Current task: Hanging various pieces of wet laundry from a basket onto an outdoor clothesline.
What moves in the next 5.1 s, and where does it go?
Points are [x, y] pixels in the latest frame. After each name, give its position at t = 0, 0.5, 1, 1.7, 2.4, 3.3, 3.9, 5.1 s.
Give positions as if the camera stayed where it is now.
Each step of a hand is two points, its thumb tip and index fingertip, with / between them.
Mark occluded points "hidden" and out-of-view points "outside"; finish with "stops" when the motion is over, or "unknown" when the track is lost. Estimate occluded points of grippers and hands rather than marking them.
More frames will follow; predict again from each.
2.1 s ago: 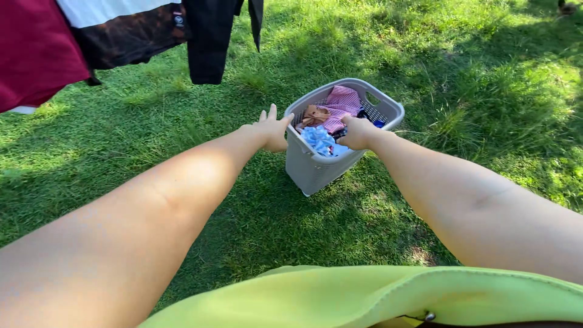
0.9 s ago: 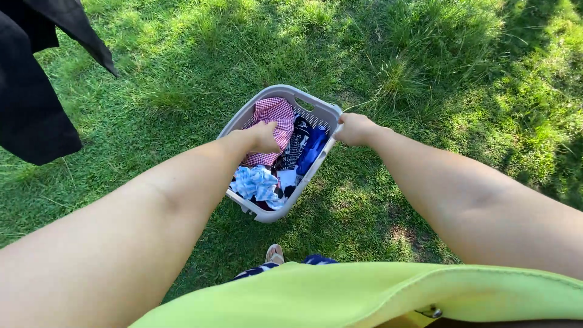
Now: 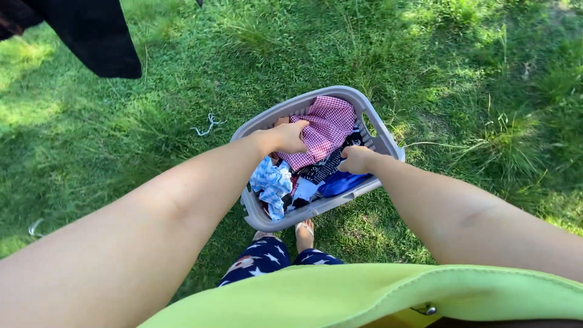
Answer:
blue shorts: [342, 183] [342, 183] [354, 158] [320, 142] [261, 85] [243, 101] [212, 88] [215, 109]
left hand: [306, 153]/[307, 123] [300, 155]/[300, 133] [298, 155]/[297, 136] [288, 147]/[291, 128] outside/[260, 3] [239, 96]/[234, 100] [178, 54]/[164, 50] [150, 22]/[151, 43]
right hand: [341, 168]/[346, 153] [331, 176]/[334, 167] [334, 177]/[350, 182] [304, 107]/[306, 113] [285, 28]/[291, 20] outside [288, 6]/[292, 11] [237, 57]/[256, 53]

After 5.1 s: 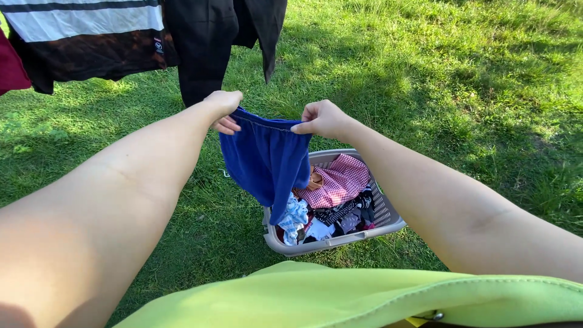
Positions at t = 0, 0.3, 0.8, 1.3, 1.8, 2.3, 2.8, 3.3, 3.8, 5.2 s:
blue shorts: [267, 159] [256, 169] [300, 136] [379, 168] [448, 151] [452, 122] [472, 90] [450, 62] [394, 45] [330, 33]
left hand: [240, 95]/[232, 106] [282, 106]/[252, 73] [320, 99]/[347, 69] [424, 117]/[459, 115] [471, 107]/[490, 89] [466, 86]/[457, 79] [477, 56]/[474, 50] [463, 23]/[460, 18] [390, 17]/[384, 15] [296, 7]/[284, 18]
right hand: [294, 129]/[306, 128] [283, 147]/[277, 134] [351, 154]/[348, 153] [405, 169]/[400, 167] [491, 163]/[484, 171] [534, 113]/[518, 119] [530, 87]/[524, 87] [506, 40]/[483, 50] [443, 10]/[425, 13] [353, 7]/outside

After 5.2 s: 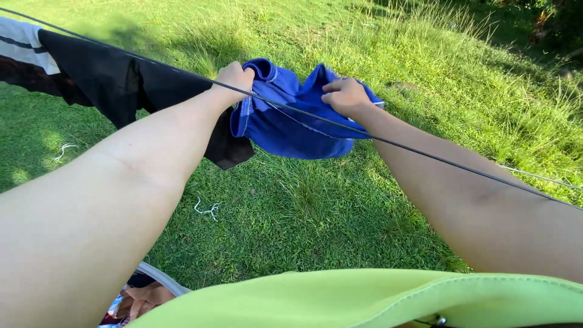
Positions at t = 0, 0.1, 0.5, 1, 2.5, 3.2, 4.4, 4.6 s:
blue shorts: [296, 114] [284, 127] [276, 142] [277, 140] [291, 107] stops
left hand: [248, 68]/[240, 75] [248, 72]/[237, 79] [240, 80]/[222, 79] [236, 85]/[218, 83] [161, 157]/[142, 126] [31, 319]/[4, 306] outside outside
right hand: [324, 97]/[324, 82] [328, 103]/[329, 97] [327, 151]/[332, 157] [332, 115]/[335, 120] [313, 143]/[328, 130] [199, 230]/[199, 226] [106, 272]/[109, 271] [111, 270]/[113, 269]

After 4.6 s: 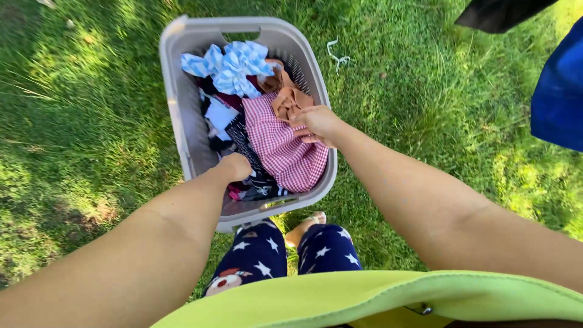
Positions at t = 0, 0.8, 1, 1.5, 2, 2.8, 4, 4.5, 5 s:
black and white printed shorts: [248, 155] [270, 168] [265, 154] [295, 98] [318, 113] [340, 139] [407, 143] [444, 146] [471, 227]
left hand: [250, 171]/[249, 170] [271, 118]/[282, 142] [276, 80]/[291, 111] [282, 101]/[268, 74] [302, 94]/[308, 102] [429, 76]/[424, 74] [389, 123]/[393, 104] [469, 97]/[458, 99] [580, 185]/[567, 169]
right hand: [293, 122]/[290, 120] [299, 146]/[290, 129] [299, 144]/[289, 112] [332, 56]/[321, 58] [395, 77]/[379, 81] [400, 118]/[402, 106] outside outside outside

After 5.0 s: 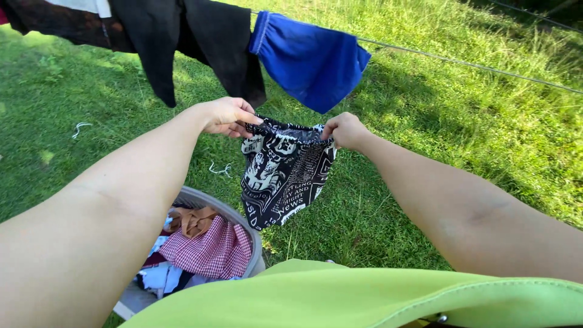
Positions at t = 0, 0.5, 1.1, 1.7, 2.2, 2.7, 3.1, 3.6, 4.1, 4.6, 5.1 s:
black and white printed shorts: [284, 171] [304, 155] [304, 146] [305, 136] [309, 134] [329, 129] [338, 117] [359, 85] [377, 68] [362, 101] [365, 93]
left hand: [259, 121]/[256, 119] [276, 124]/[279, 133] [287, 109]/[275, 100] [304, 113]/[308, 94] [315, 115]/[313, 112] [344, 91]/[346, 88] [351, 75]/[350, 69] [338, 61]/[334, 53] [347, 61]/[341, 56] [338, 64]/[328, 64] [330, 64]/[334, 54]
right hand: [337, 134]/[323, 134] [356, 135]/[343, 123] [345, 120]/[358, 122] [316, 92]/[318, 76] [338, 88]/[337, 79] [381, 112]/[390, 112] [404, 93]/[393, 92] [411, 65]/[418, 60] [399, 22]/[409, 19] [397, 70]/[398, 67] [413, 82]/[415, 84]

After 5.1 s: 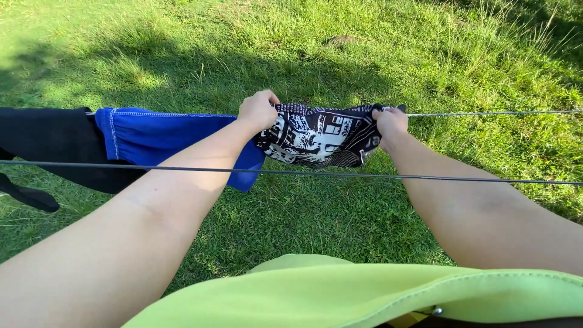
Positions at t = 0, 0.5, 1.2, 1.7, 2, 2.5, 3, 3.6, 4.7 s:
black and white printed shorts: [319, 135] [324, 150] [314, 149] [304, 141] [300, 135] [315, 130] stops
left hand: [269, 110]/[272, 95] [277, 129]/[271, 116] [265, 141]/[257, 112] [249, 151]/[244, 108] [243, 152]/[235, 104] [209, 193]/[183, 141] [124, 289]/[69, 244] outside outside
right hand: [372, 114]/[375, 114] [385, 121]/[379, 113] [356, 144]/[354, 120] [349, 154]/[352, 123] [343, 149]/[348, 120] [299, 150]/[298, 119] [227, 196]/[214, 166] [127, 265]/[110, 240] outside

